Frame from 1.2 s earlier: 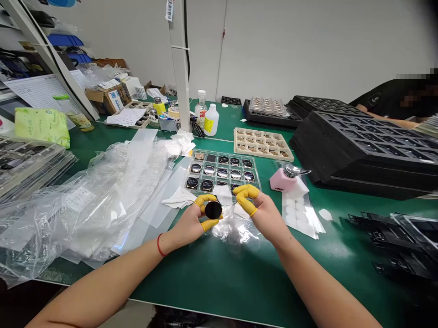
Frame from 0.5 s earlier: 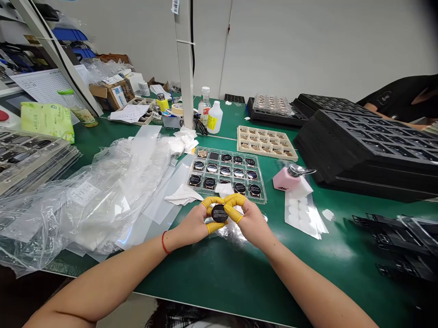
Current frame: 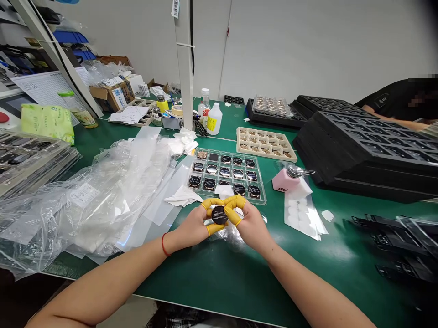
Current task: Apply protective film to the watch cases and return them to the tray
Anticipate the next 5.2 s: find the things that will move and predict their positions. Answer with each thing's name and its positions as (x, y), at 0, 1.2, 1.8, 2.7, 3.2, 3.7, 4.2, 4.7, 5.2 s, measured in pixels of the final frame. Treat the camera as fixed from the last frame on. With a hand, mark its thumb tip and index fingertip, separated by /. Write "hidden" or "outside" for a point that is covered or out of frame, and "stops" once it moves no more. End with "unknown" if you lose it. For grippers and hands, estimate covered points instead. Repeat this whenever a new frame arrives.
black-faced watch case: (219, 215) (219, 213) (217, 217) (217, 196) (210, 155) stops
black-faced watch case: (202, 155) (202, 155) (202, 155) (202, 155) (202, 155) (207, 151) (225, 216) (213, 215) (210, 214)
small white wiping cloth: (224, 190) (224, 190) (224, 190) (224, 190) (224, 190) (224, 190) (224, 190) (224, 190) (205, 219)
small white and yellow pad: hidden (243, 208) (222, 210) (235, 209) (242, 208) stops
right hand: (226, 209)/(225, 212) (244, 208)/(246, 208) (229, 217)/(221, 214) (220, 190)/(218, 179) (207, 153)/(208, 153) (208, 155)/(207, 151) (230, 211)/(226, 207) (236, 203)/(232, 200) (213, 216)/(208, 217)

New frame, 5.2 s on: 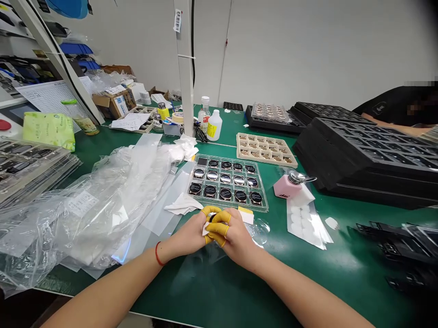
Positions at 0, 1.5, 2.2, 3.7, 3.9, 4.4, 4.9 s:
black-faced watch case: (211, 223) (217, 218) (218, 221) (215, 223) (220, 226) (213, 208) (200, 160)
small white wiping cloth: (207, 229) (222, 205) (219, 203) stops
small white and yellow pad: (246, 215) hidden hidden (217, 215) (226, 211) (235, 213) (244, 215)
left hand: (222, 232)/(225, 217) (222, 229)/(223, 210) (222, 234)/(226, 211) (224, 234)/(226, 215) (229, 239)/(229, 220) (219, 223)/(215, 199) (187, 188)/(188, 190)
right hand: (215, 225)/(209, 227) (231, 207)/(232, 211) (224, 215)/(223, 218) (227, 222)/(222, 221) (232, 214)/(229, 210) (215, 199)/(212, 188) (206, 166)/(205, 169)

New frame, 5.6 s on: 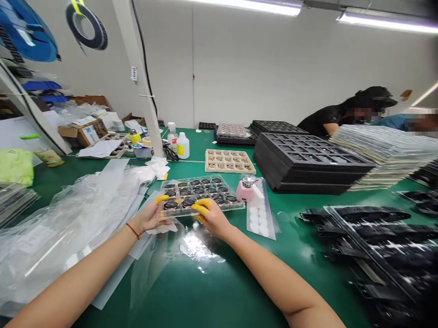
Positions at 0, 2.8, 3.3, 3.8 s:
used clear film backing sheet: (149, 269) outside (27, 294) hidden

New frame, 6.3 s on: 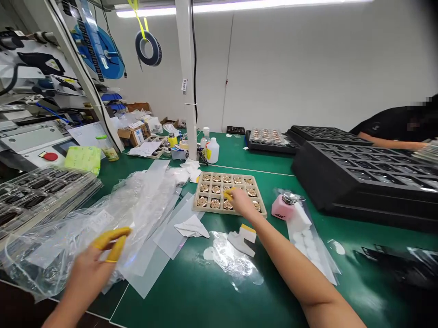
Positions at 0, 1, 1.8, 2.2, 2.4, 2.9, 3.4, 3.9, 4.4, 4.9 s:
rose-gold watch case: (228, 205) (209, 234) (225, 235) (226, 237) (226, 236) (227, 237) (219, 233) (218, 246) (212, 243) (213, 246)
rose-gold watch case: hidden hidden hidden hidden (18, 198) (57, 187) hidden hidden hidden hidden
small white wiping cloth: (240, 243) hidden hidden hidden hidden hidden hidden hidden (281, 215) (289, 197)
left hand: (141, 239)/(145, 231) (217, 236)/(214, 215) (39, 199)/(35, 195) (35, 197)/(33, 193) (23, 199)/(17, 196) (44, 189)/(45, 188) (82, 199)/(85, 194) (224, 256)/(223, 236) (217, 251)/(219, 236) (218, 256)/(219, 238)
right hand: (225, 198)/(224, 200) (210, 225)/(212, 226) (225, 232)/(225, 230) (229, 235)/(227, 234) (227, 235)/(225, 233) (228, 237)/(226, 230) (219, 233)/(220, 225) (230, 237)/(229, 236) (278, 204)/(280, 210) (290, 196)/(287, 200)

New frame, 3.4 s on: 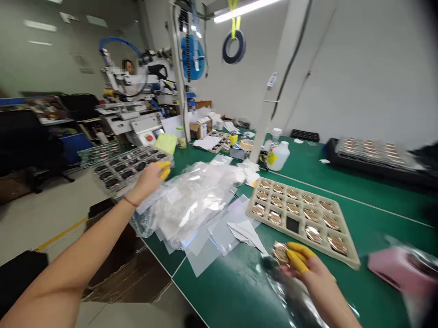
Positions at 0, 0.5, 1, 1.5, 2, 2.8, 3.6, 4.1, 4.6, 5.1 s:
rose-gold watch case: (281, 252) (281, 268) (276, 261) (274, 264) (274, 255) (272, 258) (273, 259) (268, 252) (270, 253) (280, 260)
small white wiping cloth: hidden hidden (412, 282) (424, 257) (430, 261) (277, 261) (279, 258) (296, 268) stops
left hand: (169, 174)/(169, 170) (296, 287)/(290, 260) (287, 276)/(284, 257) (285, 282)/(282, 259) (281, 274)/(281, 246) (282, 279)/(282, 252) (281, 274)/(281, 250) (281, 266)/(272, 242) (287, 272)/(276, 244) (291, 277)/(285, 248)
right hand: (285, 253)/(285, 245) (302, 267)/(298, 263) (412, 263)/(414, 273) (432, 257)/(418, 259) (432, 258)/(423, 257) (279, 264)/(272, 261) (283, 261)/(276, 258) (409, 300)/(406, 295) unknown

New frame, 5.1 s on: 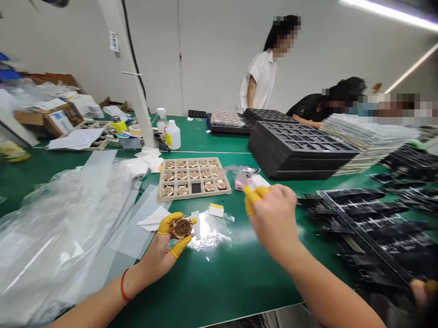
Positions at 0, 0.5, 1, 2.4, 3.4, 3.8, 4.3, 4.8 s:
rose-gold watch case: (182, 228) (161, 207) (167, 226) (174, 221) (177, 227) (182, 225) (186, 227) (188, 229)
small white and yellow pad: (216, 210) (216, 210) (216, 210) (216, 210) (216, 210) (214, 211) (190, 227) (196, 220)
clear sheet of round protective films: (236, 178) (189, 240) (165, 269) stops
left hand: (187, 236)/(181, 217) (170, 213)/(161, 201) (168, 236)/(169, 217) (179, 229)/(177, 212) (183, 236)/(181, 217) (189, 233)/(186, 217) (194, 236)/(192, 220) (194, 235)/(195, 219)
right hand: (255, 200)/(245, 202) (178, 272)/(182, 276) (191, 227)/(185, 208) (186, 215)/(190, 219) (180, 222)/(182, 225) (211, 213)/(211, 208) (197, 229)/(191, 230) (202, 223)/(189, 222)

